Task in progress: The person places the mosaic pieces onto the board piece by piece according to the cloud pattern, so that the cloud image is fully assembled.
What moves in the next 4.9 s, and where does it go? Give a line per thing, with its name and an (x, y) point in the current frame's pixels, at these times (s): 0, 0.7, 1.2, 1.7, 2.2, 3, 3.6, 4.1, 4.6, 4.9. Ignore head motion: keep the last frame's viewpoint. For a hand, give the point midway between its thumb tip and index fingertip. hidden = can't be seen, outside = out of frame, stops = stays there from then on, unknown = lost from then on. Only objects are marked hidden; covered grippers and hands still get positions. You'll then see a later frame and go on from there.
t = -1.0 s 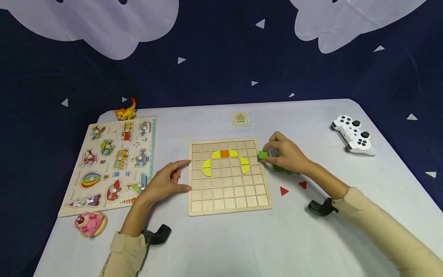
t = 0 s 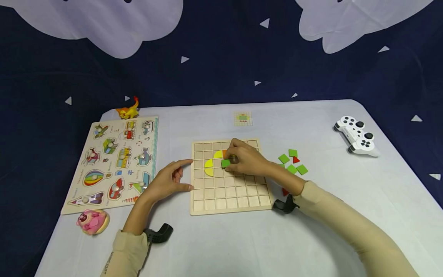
green square tile: (284, 158) (284, 158) (284, 158) (284, 158) (284, 158) (283, 159) (280, 157) (245, 158) (227, 161) (227, 162)
right hand: (226, 166) (220, 165) (220, 164) (218, 164) (220, 162) (285, 157) (283, 158) (247, 159) (229, 162) (229, 164)

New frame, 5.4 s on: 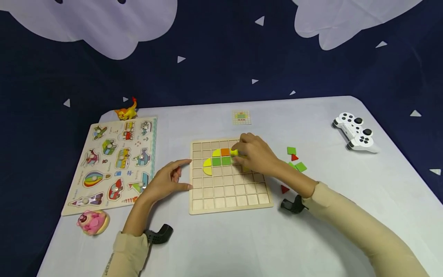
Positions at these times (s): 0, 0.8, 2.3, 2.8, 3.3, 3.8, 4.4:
green square tile: (291, 151) (292, 150) (240, 157) (235, 160) stops
right hand: (234, 155) (294, 150) (242, 158) (237, 161) (236, 161) (265, 159) (281, 167)

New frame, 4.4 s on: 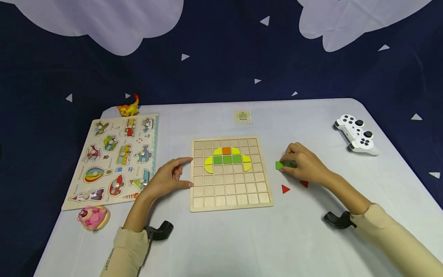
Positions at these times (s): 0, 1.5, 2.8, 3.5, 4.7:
green square tile: (280, 165) (230, 169) (218, 169) stops
green square tile: (291, 167) (291, 167) (291, 167) (291, 166) (271, 166)
right hand: (282, 167) (231, 170) (222, 170) (280, 167) (275, 169)

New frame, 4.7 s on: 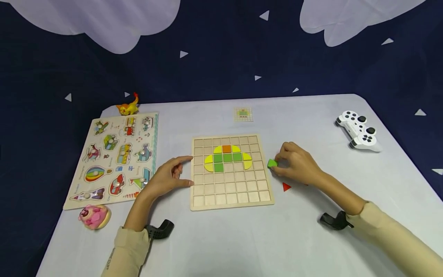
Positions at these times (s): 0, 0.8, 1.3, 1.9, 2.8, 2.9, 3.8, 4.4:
green square tile: (272, 164) (240, 167) (231, 166) stops
right hand: (276, 167) (243, 169) (233, 168) (231, 170) (263, 164) (271, 164) (303, 167) (306, 168)

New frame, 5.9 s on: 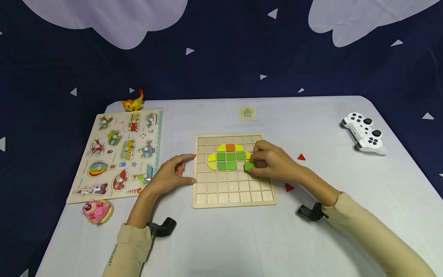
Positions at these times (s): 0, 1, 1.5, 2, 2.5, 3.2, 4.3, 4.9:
red triangle tile: (289, 188) (289, 188) (289, 188) (289, 186) (285, 183) (250, 178) (222, 177) (222, 177)
right hand: (251, 169) (246, 166) (280, 180) (290, 188) (286, 186) (251, 179) (222, 177) (222, 178)

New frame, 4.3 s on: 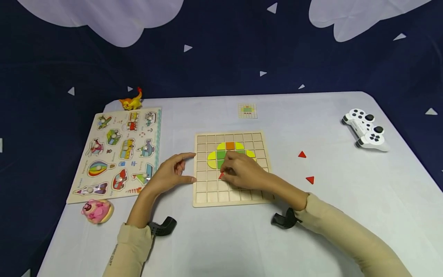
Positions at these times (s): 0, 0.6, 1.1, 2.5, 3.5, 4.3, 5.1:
red triangle tile: (311, 180) (311, 180) (311, 180) (312, 177) (293, 174) (246, 173) (232, 176)
right hand: (222, 176) (222, 177) (248, 176) (313, 178) (296, 176) (247, 175) (234, 176)

